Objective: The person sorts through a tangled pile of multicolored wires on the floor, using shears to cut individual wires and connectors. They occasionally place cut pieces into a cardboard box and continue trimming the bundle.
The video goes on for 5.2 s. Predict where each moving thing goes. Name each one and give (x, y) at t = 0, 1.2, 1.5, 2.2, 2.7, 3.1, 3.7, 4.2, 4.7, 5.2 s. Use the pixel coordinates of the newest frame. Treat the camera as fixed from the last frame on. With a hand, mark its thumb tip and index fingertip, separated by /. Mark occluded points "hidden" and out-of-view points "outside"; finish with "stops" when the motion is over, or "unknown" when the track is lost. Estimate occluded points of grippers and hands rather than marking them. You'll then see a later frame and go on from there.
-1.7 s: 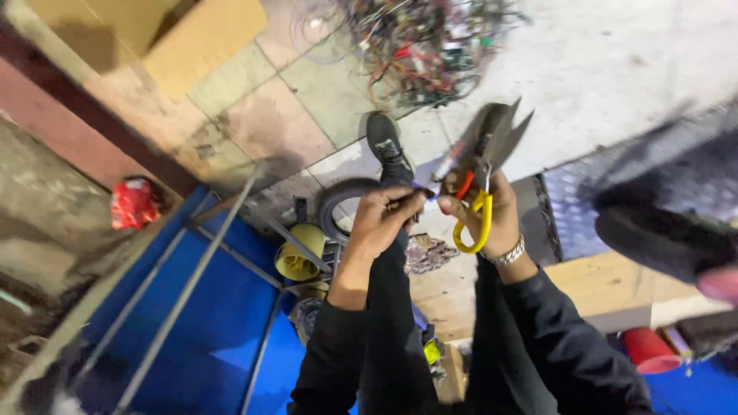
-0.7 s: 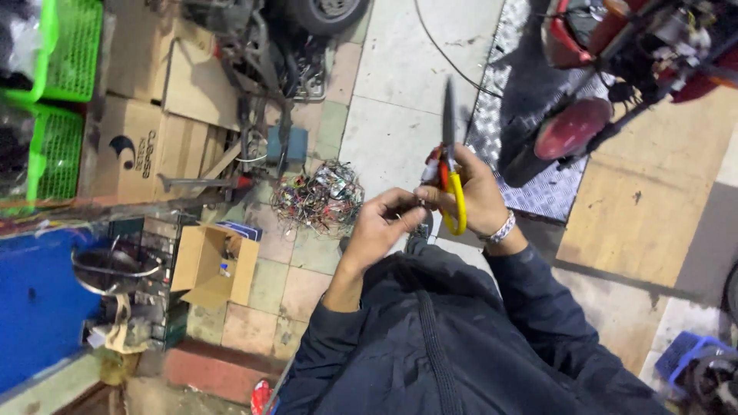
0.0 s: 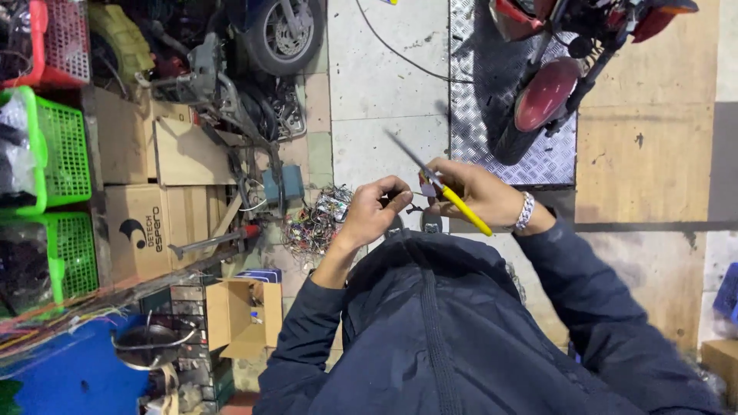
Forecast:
yellow and red handled shears: (441, 188) (446, 230) (476, 199) (526, 168) (514, 171) (509, 182) (685, 179) (656, 125) (691, 109) (687, 119)
white connector with short wires: (428, 189) (422, 259) (430, 227) (483, 154) (476, 155) (482, 174) (656, 153) (627, 115) (663, 90) (677, 83)
left hand: (411, 195)/(410, 197) (419, 250)/(420, 237) (419, 230)/(424, 231) (473, 193)/(468, 192) (467, 191)/(461, 204) (478, 200)/(466, 215) (524, 168)/(526, 155) (631, 105)/(616, 118) (636, 96)/(631, 105) (674, 62)/(642, 66)
right hand: (434, 210)/(427, 183) (431, 249)/(432, 222) (450, 217)/(455, 205) (497, 165)/(505, 154) (479, 171)/(496, 163) (491, 173)/(491, 170) (670, 161)/(666, 167) (631, 125)/(638, 123) (660, 95)/(673, 105) (657, 101)/(667, 112)

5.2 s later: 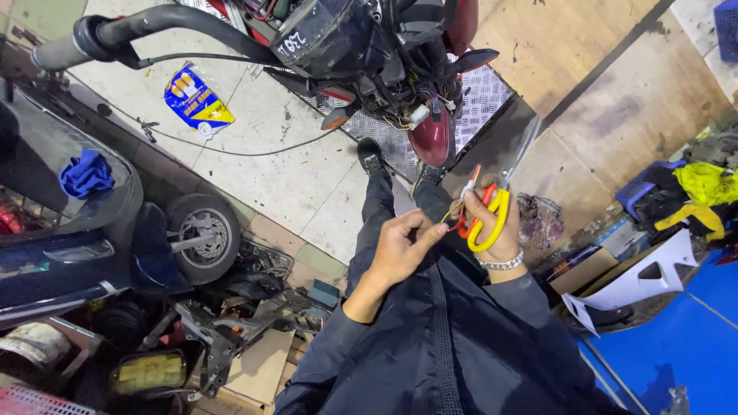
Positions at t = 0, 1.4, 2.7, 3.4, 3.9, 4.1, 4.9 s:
yellow and red handled shears: (502, 187) (486, 192) (471, 187) (473, 186) (506, 165) (523, 155) (490, 248)
white connector with short wires: (467, 193) (466, 203) (454, 191) (456, 187) (484, 169) (514, 183) (491, 270)
left hand: (447, 231)/(430, 245) (378, 113)/(362, 107) (376, 131)/(366, 115) (394, 156)/(385, 149) (489, 199)/(491, 198) (509, 211)/(518, 210) (493, 287)/(499, 276)
right hand: (468, 193)/(484, 184) (462, 201)/(477, 192) (447, 195)/(462, 183) (448, 198)/(466, 177) (484, 183)/(499, 149) (511, 189)/(506, 157) (493, 271)/(480, 246)

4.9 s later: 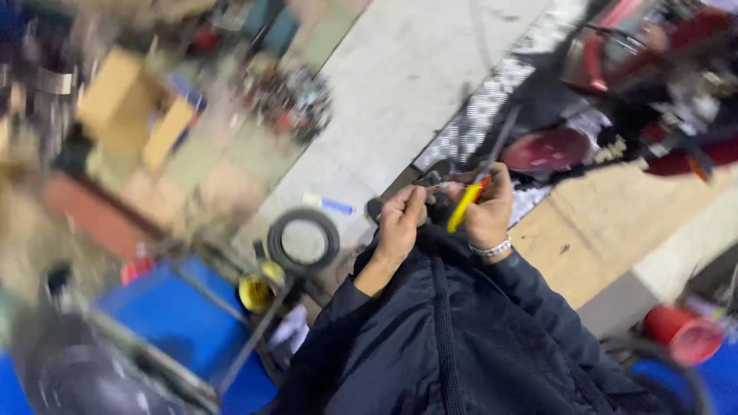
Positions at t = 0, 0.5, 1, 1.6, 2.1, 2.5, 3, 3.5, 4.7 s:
yellow and red handled shears: (479, 182) (381, 204) (312, 219) (301, 168) (308, 168) (328, 168) (339, 175) (344, 177) (348, 201)
white connector with short wires: (444, 188) (343, 249) (279, 249) (250, 192) (250, 179) (256, 188) stops
open cardboard box: (133, 106) (133, 106) (133, 106) (133, 106) (133, 106) (133, 106) (133, 106) (133, 106) (202, 173)
left hand: (422, 192)/(434, 197) (346, 276)/(355, 273) (289, 277)/(297, 275) (256, 215)/(257, 217) (256, 199)/(255, 195) (253, 181)/(255, 177) (262, 171)/(259, 169) (259, 166)/(259, 165) (256, 194)/(233, 177)
right hand: (448, 188)/(477, 174) (361, 216)/(379, 205) (297, 235)/(311, 221) (305, 172)/(302, 166) (310, 171)/(305, 164) (328, 168)/(327, 165) (341, 177)/(343, 172) (344, 179)/(348, 173) (348, 204)/(349, 199)

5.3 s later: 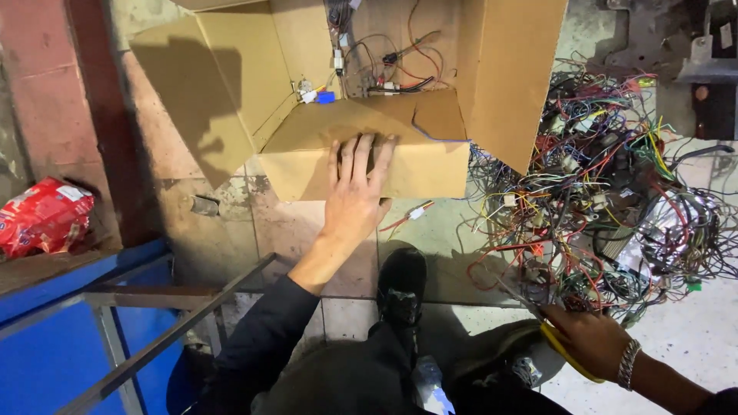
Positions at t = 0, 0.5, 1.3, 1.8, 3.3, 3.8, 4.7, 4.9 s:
yellow and red handled shears: (540, 318) (546, 321) (546, 324) (543, 323) (583, 295) (590, 281) (588, 276) (586, 277)
open cardboard box: (357, 86) (357, 89) (365, 89) (362, 89) (462, 52) stops
left hand: (389, 198)/(391, 135) (390, 198)/(392, 137) (393, 201)/(397, 140) (392, 201)/(395, 141) (484, 126)/(498, 104) (509, 194)/(519, 185) (491, 200)/(505, 191) (490, 203)/(501, 190)
right hand: (550, 330)/(547, 312) (554, 334)/(552, 315) (552, 336)/(553, 321) (553, 335)/(550, 318) (592, 311)/(592, 285) (597, 297)/(597, 279) stops

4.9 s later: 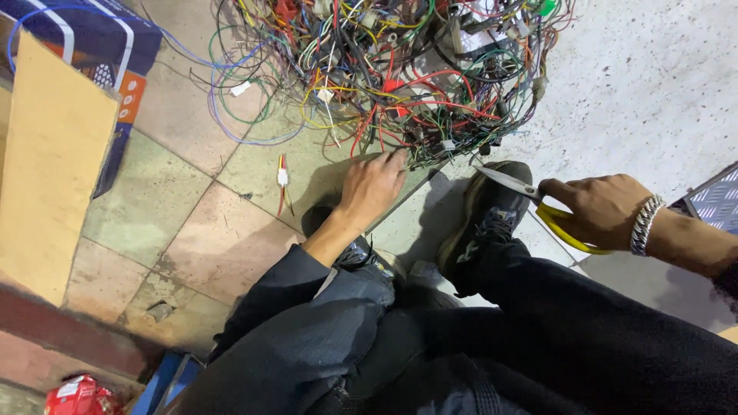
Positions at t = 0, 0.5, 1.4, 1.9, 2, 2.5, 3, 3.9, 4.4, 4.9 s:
yellow and red handled shears: (535, 196) (534, 198) (546, 201) (578, 100) (550, 104) (515, 114) (524, 129) (491, 136) (512, 144) (505, 175)
tangled pile of multicolored wires: (401, 67) (401, 67) (401, 67) (401, 67) (401, 67) (421, 86) (409, 61) (430, 47) (441, 48) (462, 86)
left hand: (400, 170)/(402, 152) (405, 190)/(405, 175) (395, 204)/(402, 185) (431, 166)/(436, 158) (454, 142)/(460, 132) (447, 100)/(461, 88) (374, 2)/outside (465, 142)/(458, 141) (453, 146)/(454, 141) (474, 171)/(482, 160)
right hand: (546, 213)/(545, 191) (542, 212)/(549, 195) (559, 218)/(568, 205) (543, 123)/(556, 90) (516, 121)/(527, 93) (488, 133)/(501, 117) (482, 142)/(491, 129) (463, 158)/(476, 145) (465, 154)/(483, 147) (474, 176)/(483, 160)

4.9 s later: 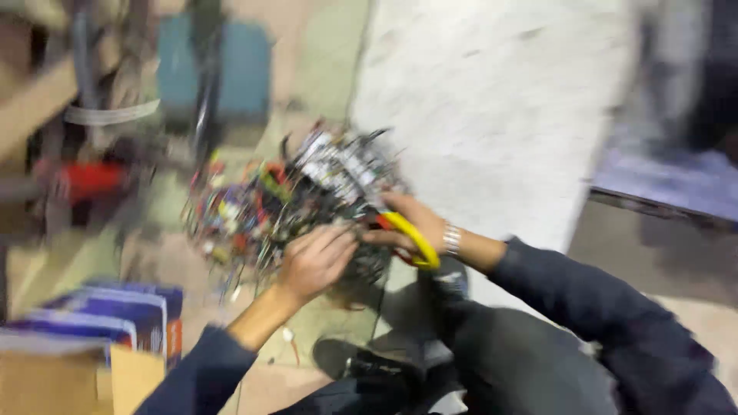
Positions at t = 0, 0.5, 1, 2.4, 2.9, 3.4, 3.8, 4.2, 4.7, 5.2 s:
yellow and red handled shears: (392, 221) (379, 215) (375, 233) (364, 238) (367, 239) (367, 235) (372, 237) (385, 243) stops
tangled pile of multicolored wires: (297, 207) (378, 194) (357, 182) (353, 178) (357, 178) (357, 174) (358, 176) (356, 172) (356, 173) (353, 166)
left hand: (355, 241)/(355, 231) (357, 224)/(355, 212) (348, 231)/(345, 220) (342, 238)/(336, 232) (346, 235)/(341, 227) (351, 233)/(343, 225) (354, 228)/(346, 223) (355, 228)/(346, 224) (358, 228)/(348, 222) (361, 232)/(352, 228)
right hand: (366, 239)/(374, 218) (378, 224)/(382, 208) (366, 243)/(378, 220) (356, 250)/(367, 237) (360, 250)/(371, 237) (360, 248)/(371, 234) (363, 251)/(375, 231) (376, 256)/(386, 239) stops

